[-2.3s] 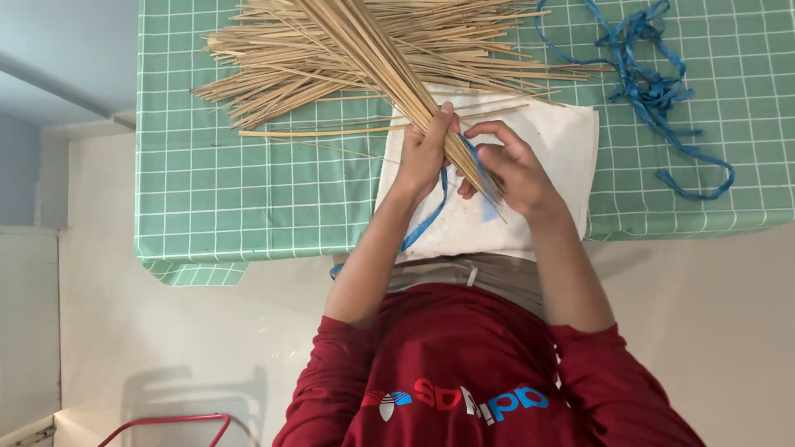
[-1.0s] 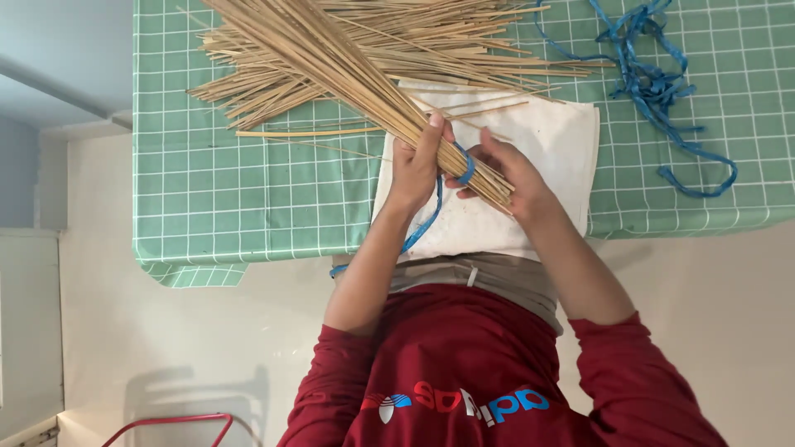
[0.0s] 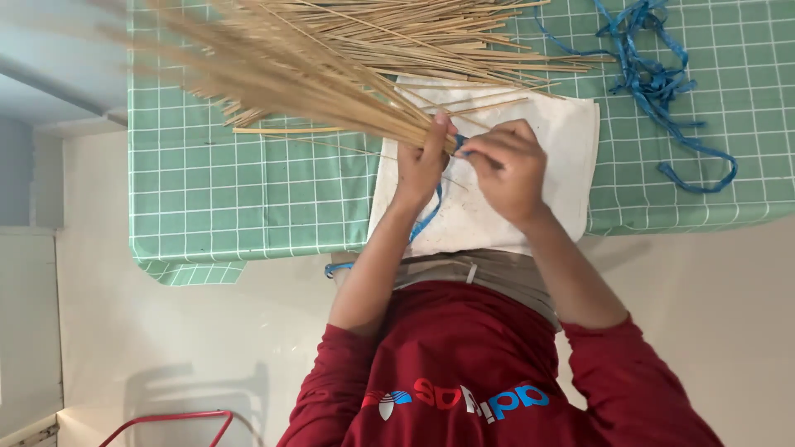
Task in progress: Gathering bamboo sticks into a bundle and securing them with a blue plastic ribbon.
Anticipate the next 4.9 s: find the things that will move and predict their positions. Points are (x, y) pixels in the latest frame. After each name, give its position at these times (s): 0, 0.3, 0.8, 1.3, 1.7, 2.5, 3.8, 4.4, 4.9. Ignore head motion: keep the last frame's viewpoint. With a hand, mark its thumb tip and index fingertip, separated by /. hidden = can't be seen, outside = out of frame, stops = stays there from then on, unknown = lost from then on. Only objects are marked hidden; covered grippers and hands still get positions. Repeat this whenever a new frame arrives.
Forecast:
bundle of bamboo sticks: (325, 93) (325, 87) (330, 77) (368, 60) (467, 46) (345, 99) (443, 59) (379, 56) (396, 70)
single strip of blue plastic ribbon: (436, 209) (439, 209) (435, 209) (431, 206) (464, 129) (467, 186) (324, 169) (395, 172) (490, 128)
left hand: (440, 116)/(457, 134) (438, 112)/(454, 132) (434, 109)/(452, 130) (458, 107)/(471, 130) (454, 136)/(462, 141) (495, 124)/(528, 135) (252, 116)/(256, 105) (498, 159)/(533, 145) (438, 249)/(442, 216)
right hand: (466, 146)/(462, 149) (459, 148)/(456, 155) (452, 149)/(451, 149) (465, 159)/(462, 139) (494, 137)/(490, 120) (465, 195)/(470, 191) (498, 162)/(502, 134) (488, 174)/(484, 148) (486, 168)/(472, 152)

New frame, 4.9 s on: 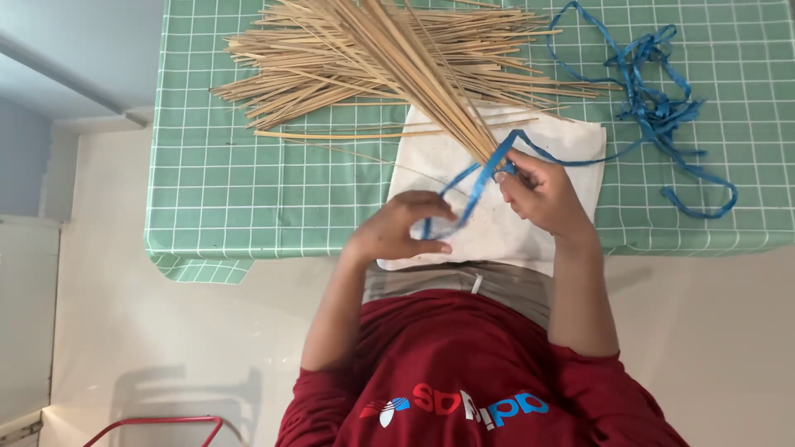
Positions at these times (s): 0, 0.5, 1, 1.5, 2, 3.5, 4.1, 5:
bundle of bamboo sticks: (420, 81) (370, 132) (410, 89) (374, 107) (351, 144) (392, 111) (390, 114) (479, 88)
single strip of blue plastic ribbon: (507, 139) (525, 101) (471, 68) (504, 173) (470, 81) (508, 62) (529, 140) (459, 221)
left hand: (451, 252)/(456, 220) (502, 103)/(499, 58) (416, 188)/(406, 148) (458, 180)/(431, 162) (450, 180)/(437, 174) (413, 133)/(419, 113) (484, 188)/(510, 188) (449, 179)/(455, 190)
right hand: (500, 177)/(488, 161) (483, 204)/(478, 177) (504, 194)/(491, 163) (476, 202)/(467, 178) (461, 213)/(464, 198) (479, 208)/(474, 154) (482, 211)/(506, 145) (512, 178)/(523, 138)

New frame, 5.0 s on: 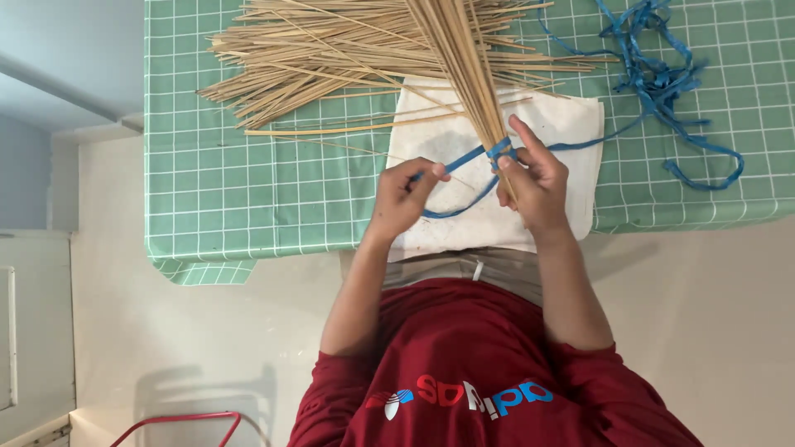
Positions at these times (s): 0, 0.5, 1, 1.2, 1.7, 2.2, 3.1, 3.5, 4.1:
bundle of bamboo sticks: (466, 72) (452, 74) (399, 77) (413, 73) (393, 75) (356, 108) (344, 129) (341, 143) (352, 141)
single strip of blue plastic ribbon: (453, 211) (447, 211) (471, 219) (473, 153) (463, 135) (505, 158) (510, 162) (490, 196) (482, 195)
left hand: (440, 169)/(447, 180) (439, 131)/(441, 158) (445, 83)/(451, 95) (446, 62)/(427, 98) (419, 57)/(413, 94) (381, 86)/(394, 119) (390, 102)/(405, 140) (401, 122)/(411, 153) (403, 118)/(420, 121)
right hand: (505, 164)/(514, 122) (494, 170)/(497, 136) (470, 176)/(467, 157) (461, 170)/(460, 133) (463, 146)/(484, 94) (550, 129)/(509, 144) (532, 125)/(503, 159) (503, 131)/(497, 152) (493, 105)/(501, 112)

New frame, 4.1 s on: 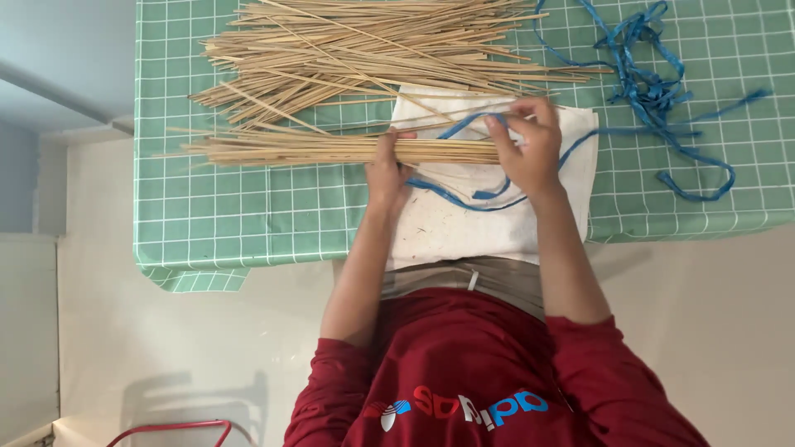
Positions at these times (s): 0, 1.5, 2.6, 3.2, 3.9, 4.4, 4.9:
bundle of bamboo sticks: (348, 150) (354, 149) (313, 127) (428, 89) (451, 90) (353, 107) (340, 127)
single strip of blue plastic ribbon: (478, 206) (452, 170) (464, 214) (475, 226) (472, 235) (455, 134) (445, 211)
left hand: (399, 128)/(416, 130) (361, 123)/(390, 126) (400, 123)/(423, 141) (463, 129)/(450, 133) (451, 199)/(464, 196) (490, 161)/(501, 151) (524, 234)/(557, 212)
right hand: (489, 117)/(497, 124) (453, 185)/(443, 187) (458, 179)/(483, 184) (485, 186)/(480, 167) (490, 174)/(496, 147) (458, 220)/(452, 206) (432, 214)/(435, 195)

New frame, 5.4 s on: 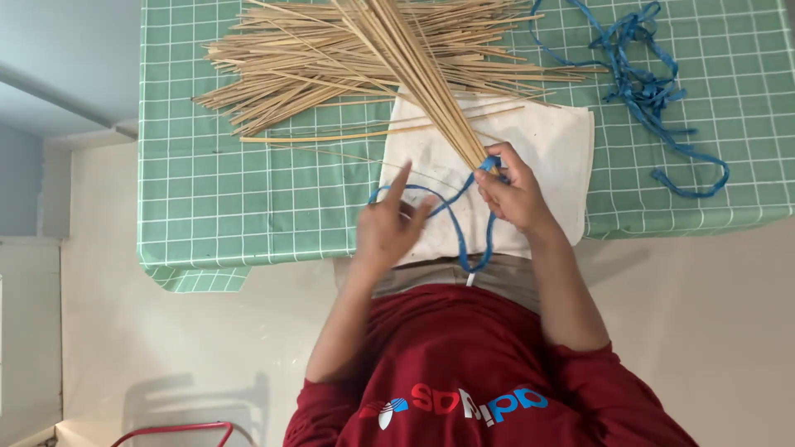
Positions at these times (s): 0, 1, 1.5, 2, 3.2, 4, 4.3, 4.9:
bundle of bamboo sticks: (422, 81) (340, 121) (416, 100) (367, 108) (395, 84) (520, 69) (420, 85) (388, 99)
single strip of blue plastic ribbon: (453, 221) (454, 164) (447, 187) (474, 141) (437, 154) (387, 219) (391, 149) (580, 220)
left hand: (432, 202)/(409, 166) (473, 107)/(471, 99) (411, 228)/(408, 211) (432, 162)/(450, 154) (443, 171)/(452, 176) (370, 227)/(347, 252) (371, 157)/(394, 164) (553, 325)/(522, 291)
right hand: (478, 174)/(481, 156) (457, 212)/(453, 192) (479, 191)/(480, 174) (463, 202)/(475, 174) (473, 190)/(464, 156) (534, 152)/(549, 116) (484, 185)/(488, 142) (468, 200)/(485, 149)

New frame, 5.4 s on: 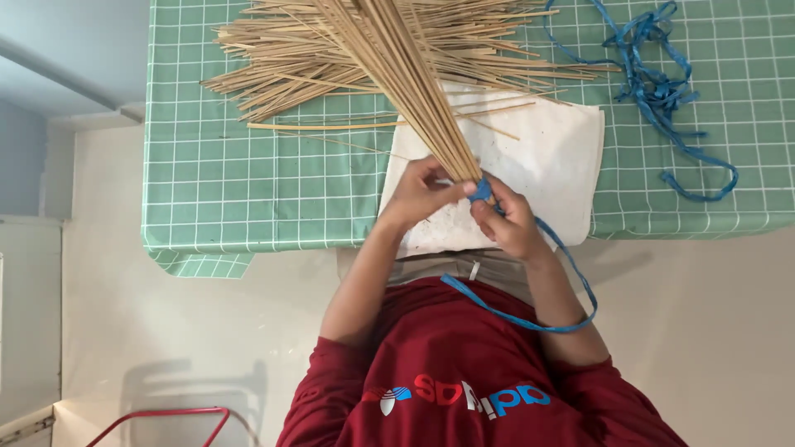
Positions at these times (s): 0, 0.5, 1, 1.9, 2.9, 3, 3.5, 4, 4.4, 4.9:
bundle of bamboo sticks: (416, 93) (404, 102) (389, 103) (383, 119) (354, 146) (358, 142) (345, 123) (331, 113) (373, 97) (439, 81)
single strip of blue plastic ribbon: (574, 263) (580, 247) (586, 244) (600, 269) (559, 235) (559, 231) (630, 204) (581, 230) (605, 325) (504, 246)
left hand: (477, 187)/(471, 165) (466, 179)/(464, 175) (450, 166)/(449, 161) (463, 193)/(461, 185) (453, 166)/(448, 158) (457, 171)/(454, 164) (464, 175)/(460, 168) (467, 171)/(453, 164) (470, 176)/(467, 163) (456, 190)/(455, 189)
right hand: (477, 203)/(469, 173) (461, 210)/(478, 149) (484, 209)/(489, 189) (493, 155)/(497, 168) (473, 183)/(497, 183) (485, 179)/(497, 178) (490, 186)/(493, 172) (464, 193)/(474, 174) (457, 202)/(466, 166) (482, 185)/(494, 156)

